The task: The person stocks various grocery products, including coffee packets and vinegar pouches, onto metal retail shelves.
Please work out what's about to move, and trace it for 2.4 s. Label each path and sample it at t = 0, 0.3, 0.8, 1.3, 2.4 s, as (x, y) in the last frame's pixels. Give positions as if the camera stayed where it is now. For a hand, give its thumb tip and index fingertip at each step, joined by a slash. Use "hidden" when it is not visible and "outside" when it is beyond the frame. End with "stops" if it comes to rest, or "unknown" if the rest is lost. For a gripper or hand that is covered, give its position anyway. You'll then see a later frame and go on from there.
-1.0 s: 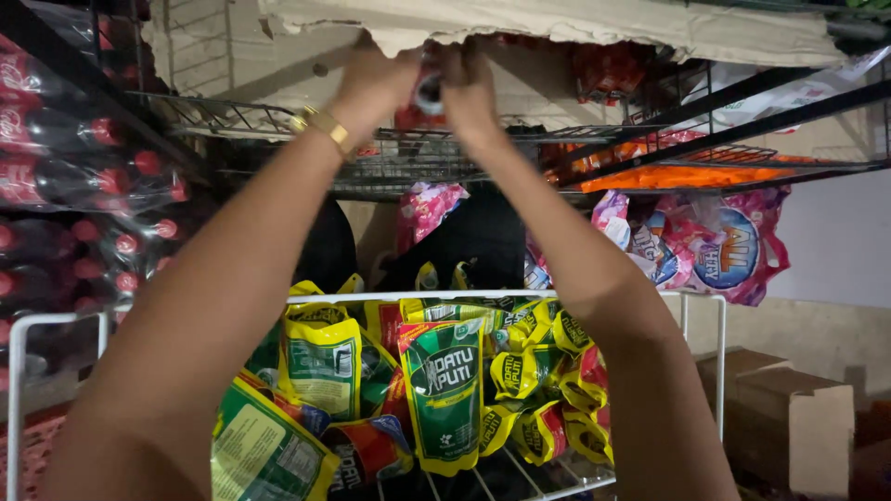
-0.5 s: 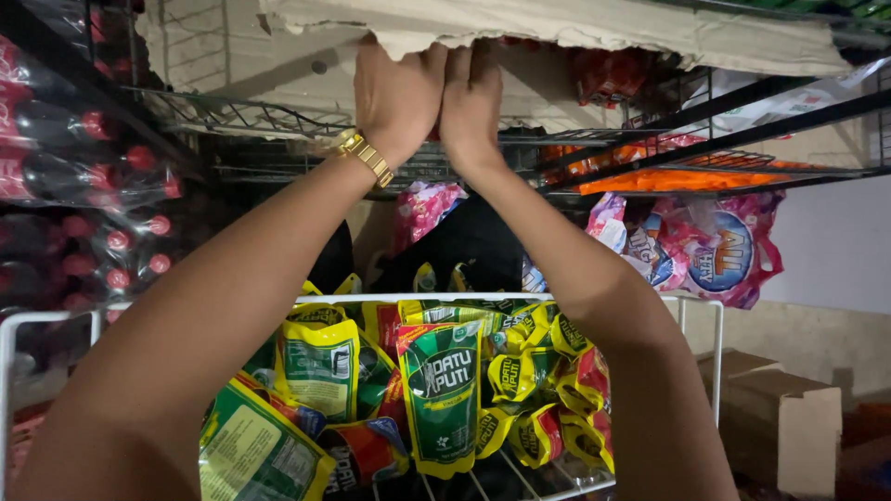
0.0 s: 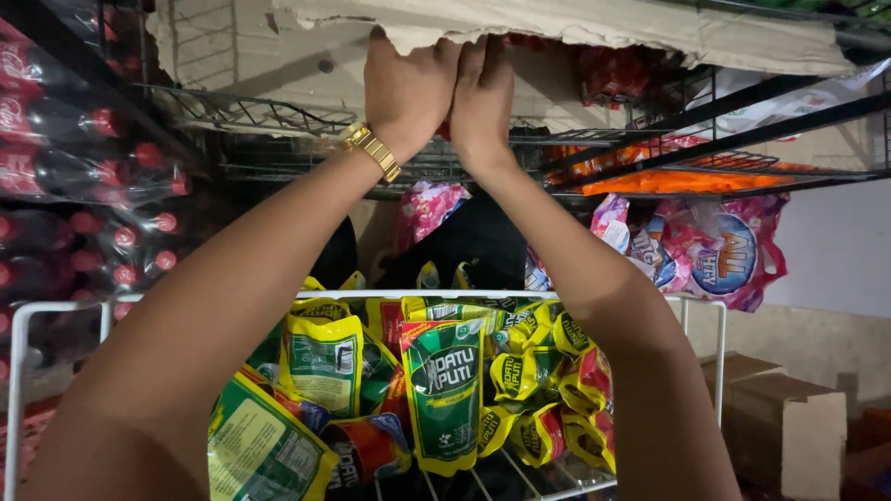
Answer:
bunch of red coffee packets: (444, 125) (450, 117) hidden hidden outside
left hand: (452, 44)/(445, 47) (452, 40)/(440, 49) (465, 50)/(452, 60) (467, 35)/(446, 74) outside
right hand: (476, 40)/(466, 45) (477, 46)/(464, 41) (480, 50)/(473, 47) (490, 23)/(469, 38) outside

